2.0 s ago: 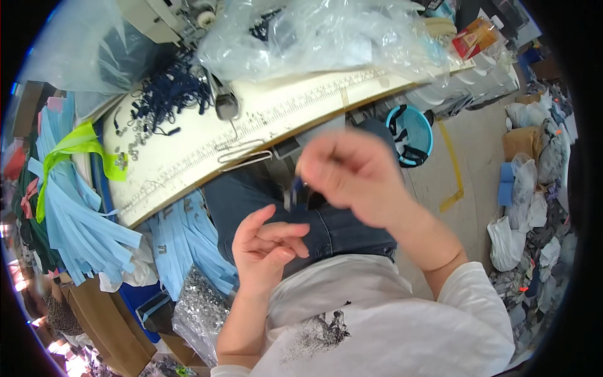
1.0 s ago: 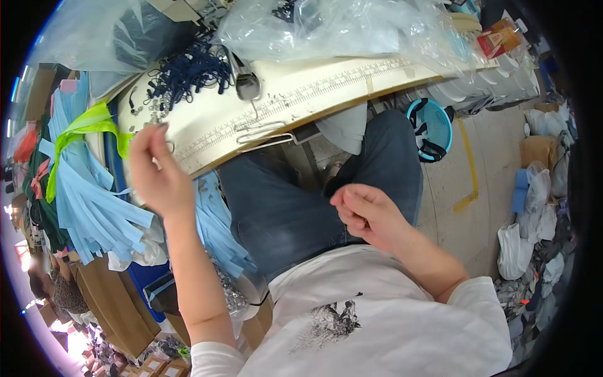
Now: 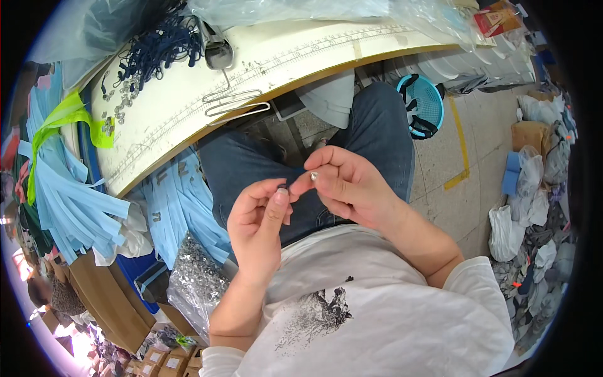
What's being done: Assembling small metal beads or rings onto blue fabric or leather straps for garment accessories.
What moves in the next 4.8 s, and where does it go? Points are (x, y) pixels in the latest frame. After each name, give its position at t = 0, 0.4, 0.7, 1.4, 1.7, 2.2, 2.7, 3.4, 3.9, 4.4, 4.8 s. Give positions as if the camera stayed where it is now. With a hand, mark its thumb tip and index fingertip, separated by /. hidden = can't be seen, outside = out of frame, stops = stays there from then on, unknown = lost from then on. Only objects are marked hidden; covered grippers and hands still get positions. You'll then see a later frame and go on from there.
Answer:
navy pull strap: (283, 188) (301, 192) (301, 190) (304, 194) (303, 191) (308, 195) (289, 229) (289, 201) (299, 191) (300, 188) (305, 178)
small metal slider: (314, 176) (309, 188) (306, 188) (307, 189) (306, 187) (310, 186) (304, 208) (293, 204) (286, 201) (290, 195) (291, 196)
left hand: (281, 195)/(281, 183) (291, 199)/(295, 192) (295, 200)/(293, 190) (297, 200)/(297, 195) (298, 200)/(296, 193) (306, 203)/(302, 185) (299, 208)/(296, 198) (284, 204)/(279, 197) (296, 207)/(292, 189) (297, 202)/(291, 185) (293, 204)/(288, 192)
right hand: (323, 177)/(312, 173) (317, 191)/(310, 182) (314, 198)/(311, 185) (314, 199)/(310, 185) (313, 197)/(309, 186) (319, 192)/(315, 184) (317, 196)/(309, 191) (307, 212)/(303, 208) (316, 190)/(316, 181) (313, 197)/(308, 183) (323, 164)/(320, 164)

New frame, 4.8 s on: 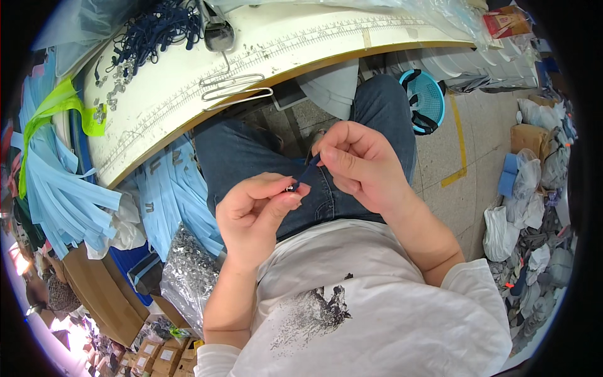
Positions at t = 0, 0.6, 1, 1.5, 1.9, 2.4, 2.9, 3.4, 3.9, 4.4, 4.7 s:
navy pull strap: (307, 170) (295, 98) hidden hidden hidden hidden hidden hidden hidden hidden hidden
small metal slider: (291, 188) (294, 126) hidden hidden hidden hidden hidden hidden hidden hidden hidden
navy pull strap: hidden hidden hidden hidden hidden (100, 81) (281, 181) (292, 179) (300, 177) (299, 176) (297, 181)
small metal slider: hidden hidden hidden hidden hidden (317, 176) (317, 167) (319, 167) (306, 172) (300, 170) (298, 175)
left hand: (293, 197)/(288, 184) (287, 195)/(284, 166) (208, 149)/(209, 142) (159, 51)/(153, 54) (121, 79)/(116, 69) (100, 82)/(101, 73) (268, 183)/(272, 176) (288, 188)/(285, 180) (295, 187)/(289, 180) (294, 182)/(290, 175) (293, 186)/(291, 174)
right hand: (326, 155)/(323, 154) (323, 87)/(321, 73) (377, 12)/(353, 8) (343, 166)/(329, 169) (324, 168)/(313, 169) (327, 170)/(314, 171) (330, 162)/(313, 159) (329, 159)/(304, 167) (317, 160)/(292, 176) (310, 166)/(289, 172) (310, 171)/(296, 182)

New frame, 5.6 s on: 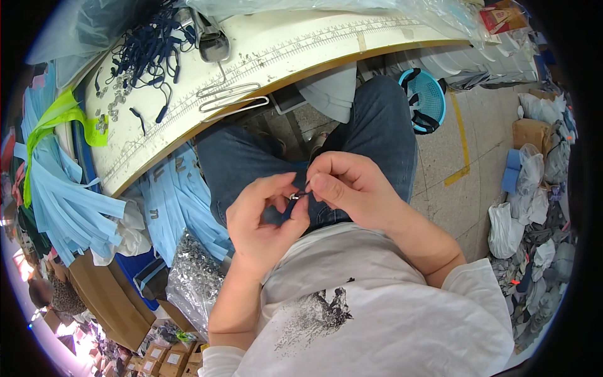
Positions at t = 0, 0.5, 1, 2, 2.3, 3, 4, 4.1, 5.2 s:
navy pull strap: (293, 203) (292, 204) (298, 195) (307, 189) (300, 199) (300, 187) outside hidden hidden
small metal slider: (294, 197) (291, 200) (289, 203) (299, 205) (292, 217) (289, 203) hidden hidden hidden
navy pull strap: (163, 109) (163, 109) (163, 109) (163, 109) (163, 109) (163, 109) (163, 109) (163, 109) (305, 198)
left hand: (303, 200)/(291, 184) (294, 205)/(286, 199) (302, 207)/(291, 197) (306, 211)/(295, 200) (304, 226)/(289, 212) (298, 203)/(290, 191) (263, 189)/(245, 164) (209, 162)/(194, 152) (294, 210)/(293, 201)
right hand: (317, 180)/(309, 189) (306, 208)/(306, 202) (312, 192)/(309, 182) (320, 172)/(324, 174) (312, 176)/(312, 177) (317, 167)/(320, 171) unknown

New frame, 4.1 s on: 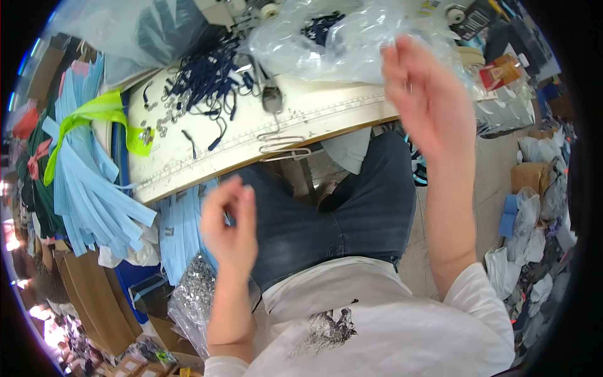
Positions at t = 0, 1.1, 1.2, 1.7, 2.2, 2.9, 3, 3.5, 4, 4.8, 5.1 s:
navy pull strap: (217, 139) (325, 233) (327, 232) (331, 236) (331, 235) (329, 233) (329, 233) (328, 240) (321, 234) (318, 234) (323, 225)
small metal slider: hidden (341, 223) (341, 222) (333, 232) (334, 230) (330, 231) (330, 231) (330, 236) (315, 233) stops
left hand: (248, 194)/(237, 183) (314, 241)/(315, 233) (316, 241)/(315, 234) (319, 241)/(319, 236) (322, 241)/(324, 234) (321, 240)/(319, 230) (322, 240)/(320, 228) (321, 241)/(321, 233) (315, 240)/(309, 233) (314, 240)/(315, 226) (320, 240)/(318, 227)
right hand: (402, 59)/(390, 47) (350, 217)/(338, 214) (350, 219)/(340, 213) (336, 243)/(335, 230) (337, 241)/(335, 227) (335, 240)/(330, 225) (335, 240)/(331, 226) (338, 235)/(335, 227) (336, 236)/(335, 219) (331, 238)/(327, 227) (334, 228)/(335, 219)

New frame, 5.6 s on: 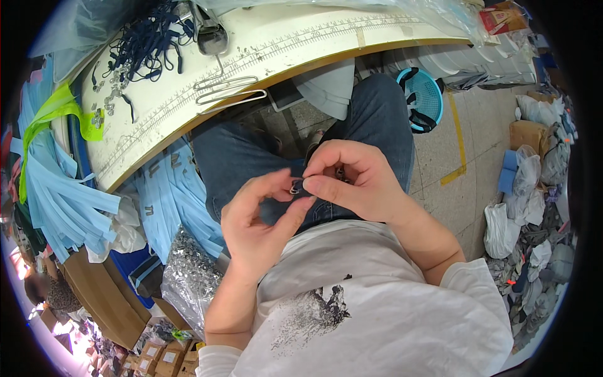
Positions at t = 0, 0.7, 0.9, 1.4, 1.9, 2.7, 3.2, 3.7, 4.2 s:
navy pull strap: (300, 187) (311, 170) (309, 168) (303, 25) hidden hidden hidden hidden hidden
small metal slider: (294, 190) (297, 184) (295, 185) (278, 39) hidden hidden hidden hidden hidden
navy pull strap: (128, 103) (128, 103) (128, 103) (128, 103) (128, 103) (206, 147) (273, 183) (300, 191) (297, 189)
small metal slider: hidden hidden hidden hidden hidden (322, 173) (319, 175) (304, 181) (302, 183)
left hand: (301, 200)/(291, 181) (300, 199)/(293, 181) (298, 196)/(291, 176) (275, 181)/(261, 153) (139, 114)/(128, 119) (229, 193)/(223, 198) (268, 193)/(270, 180) (291, 201)/(287, 193) (287, 198)/(285, 194)
right hand: (314, 189)/(311, 179) (330, 152)/(320, 154) (332, 148)/(321, 150) (338, 17)/(324, 17) (362, 104)/(354, 89) (335, 156)/(311, 170) (331, 168)/(319, 168) (315, 191)/(303, 173) (310, 196)/(305, 178)

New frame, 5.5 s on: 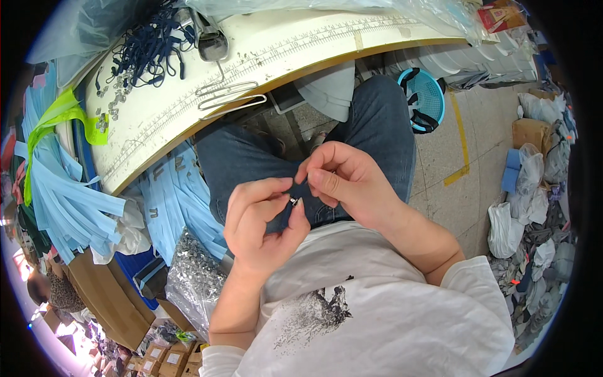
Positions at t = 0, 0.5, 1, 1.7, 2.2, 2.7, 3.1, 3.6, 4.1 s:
left hand: (298, 201)/(286, 198) (291, 199)/(278, 194) (292, 203)/(285, 194) (297, 202)/(290, 188) (296, 201)/(285, 178) (305, 211)/(294, 197) (306, 202)/(290, 193) (304, 218)/(287, 206) (296, 198)/(282, 185)
right hand: (312, 177)/(310, 175) (318, 182)/(312, 168) (307, 198)/(302, 188) (316, 183)/(313, 171) (313, 188)/(309, 183) (321, 178)/(324, 180) (318, 169)/(320, 176) (314, 158)/(312, 170) (315, 166)/(316, 168)

